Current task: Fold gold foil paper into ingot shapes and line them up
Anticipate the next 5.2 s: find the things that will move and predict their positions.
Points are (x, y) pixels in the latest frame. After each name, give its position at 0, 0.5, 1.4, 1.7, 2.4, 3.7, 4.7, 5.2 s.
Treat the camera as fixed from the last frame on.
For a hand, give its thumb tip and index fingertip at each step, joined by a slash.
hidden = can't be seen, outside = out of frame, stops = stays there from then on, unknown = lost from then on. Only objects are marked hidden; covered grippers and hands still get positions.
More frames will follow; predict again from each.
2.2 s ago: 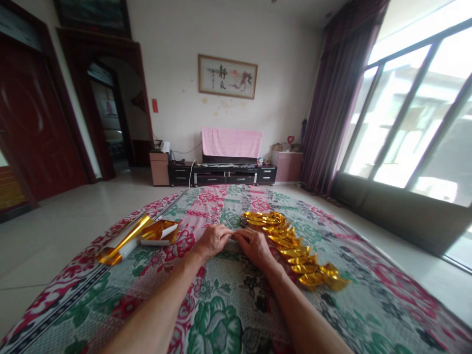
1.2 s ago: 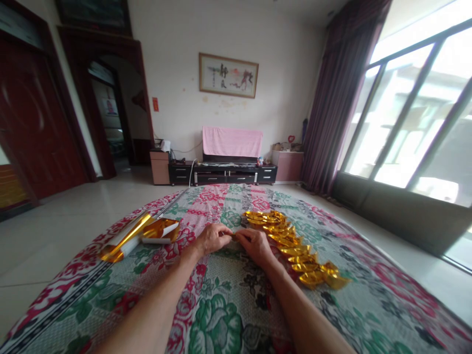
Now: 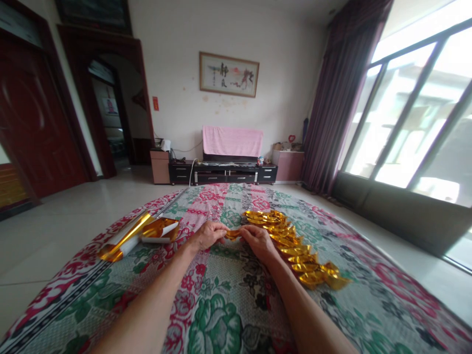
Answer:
left hand: (227, 233)/(231, 233) (227, 228)/(231, 226) (230, 227)/(235, 225) (233, 226)/(233, 221) (233, 226)/(234, 222) (234, 231)/(239, 224) stops

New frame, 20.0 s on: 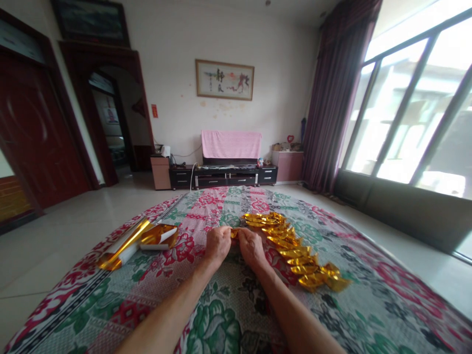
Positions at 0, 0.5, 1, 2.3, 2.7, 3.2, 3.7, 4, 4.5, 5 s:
folded gold foil paper ingot: (234, 234) (233, 234) (231, 230) (237, 226) (238, 228) (238, 229) (253, 232) (258, 231) stops
left hand: (227, 229)/(233, 228) (227, 228)/(232, 226) (224, 227)/(230, 227) (225, 227)/(231, 222) (228, 228)/(231, 229) (230, 231)/(232, 232) (246, 232)/(248, 235) (250, 231)/(250, 234) stops
right hand: (241, 230)/(233, 230) (239, 231)/(232, 230) (240, 235)/(235, 230) (242, 231)/(238, 232) (241, 231)/(237, 233) (255, 223)/(249, 216) (274, 218)/(268, 211) stops

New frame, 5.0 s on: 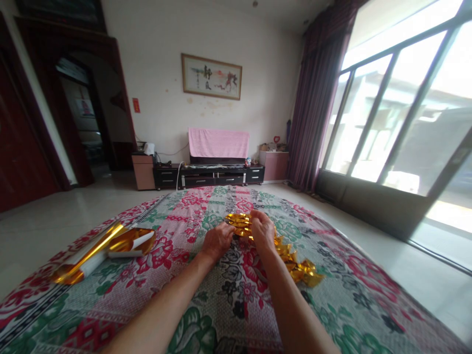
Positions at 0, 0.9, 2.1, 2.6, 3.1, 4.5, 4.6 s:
folded gold foil paper ingot: (241, 232) (233, 226) stops
left hand: (232, 232)/(236, 231) (226, 225)/(232, 222) (225, 225)/(227, 217) (226, 228)/(229, 219) (225, 230)/(230, 219) (227, 231)/(235, 230) (227, 229)/(233, 224)
right hand: (255, 218)/(249, 213) (242, 226)/(237, 221) (243, 222)/(239, 218) (243, 222)/(239, 218) (243, 224)/(239, 220) (236, 230)/(229, 228) (237, 228)/(231, 226)

